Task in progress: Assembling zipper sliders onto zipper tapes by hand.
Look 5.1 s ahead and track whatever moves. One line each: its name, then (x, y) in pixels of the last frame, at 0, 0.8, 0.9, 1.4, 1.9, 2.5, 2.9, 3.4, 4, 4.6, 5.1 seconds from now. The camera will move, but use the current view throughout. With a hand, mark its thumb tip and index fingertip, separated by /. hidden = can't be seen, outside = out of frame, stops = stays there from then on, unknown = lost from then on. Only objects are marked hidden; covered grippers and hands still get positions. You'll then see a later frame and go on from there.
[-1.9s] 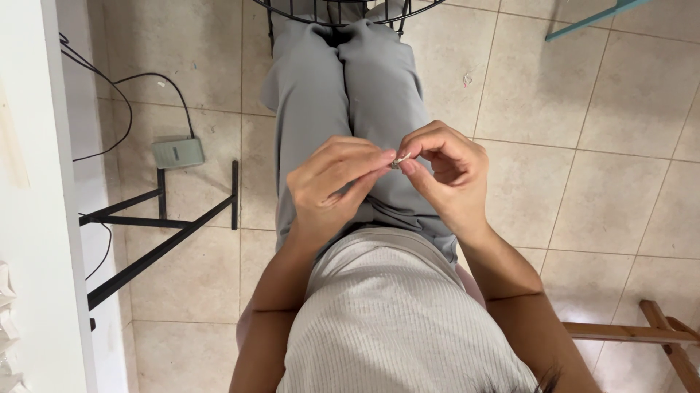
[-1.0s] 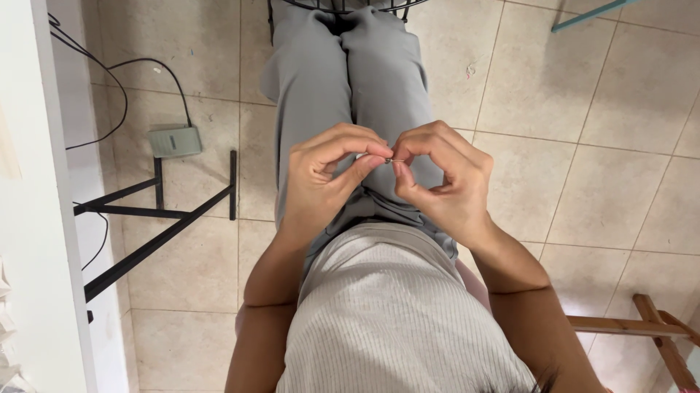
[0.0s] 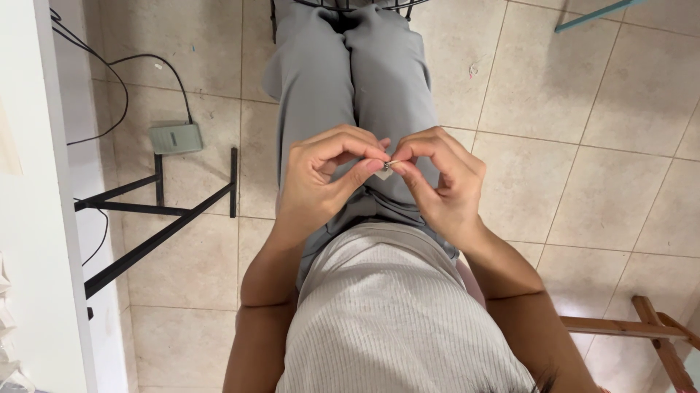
white zipper tape: (385, 170) (394, 161) (391, 148) (387, 138) (389, 138) (388, 136) (391, 138) (398, 149) (398, 140) (382, 138) (380, 137)
small metal zipper slider: (386, 165) (392, 168) (392, 165) (391, 165) (392, 163) (390, 165) (391, 167) (395, 182) (396, 181) (395, 170) (395, 170)
left hand: (379, 163)/(383, 159) (385, 167)/(387, 160) (387, 165)/(388, 159) (389, 165)/(386, 156) (390, 166)/(385, 158) (389, 166)/(385, 158) (389, 167)/(387, 159) (392, 182)/(387, 175) (393, 182)/(390, 174) (392, 169)/(389, 161) (393, 168)/(389, 161)
right hand: (392, 161)/(401, 156) (397, 170)/(400, 163) (398, 168)/(400, 161) (395, 165)/(400, 159) (398, 168)/(402, 161) (397, 170)/(399, 164) (396, 169)/(403, 164) (396, 179)/(411, 175) (402, 173)/(407, 173) (398, 175)/(404, 168) (399, 176)/(403, 168)

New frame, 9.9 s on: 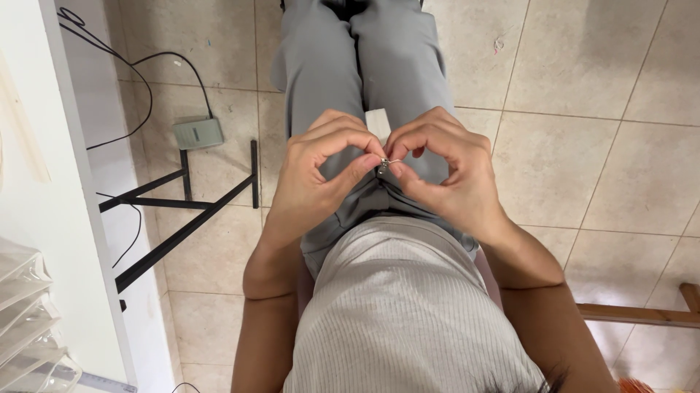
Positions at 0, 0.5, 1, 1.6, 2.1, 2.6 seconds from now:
white zipper tape: (378, 127) (384, 133) (360, 195) (342, 141) (347, 135) (353, 157)
small metal zipper slider: (383, 166) (388, 159) hidden hidden (393, 125) (388, 131)
left hand: (381, 161)/(378, 156) (385, 158)/(379, 153) (356, 204)/(356, 203) (338, 131)/(328, 98) (371, 134)/(365, 121) (381, 137)/(381, 122)
right hand: (390, 167)/(398, 159) (394, 159)/(399, 154) (376, 116)/(376, 93) (376, 151)/(378, 140) (389, 132)/(388, 136) (390, 133)/(390, 126)

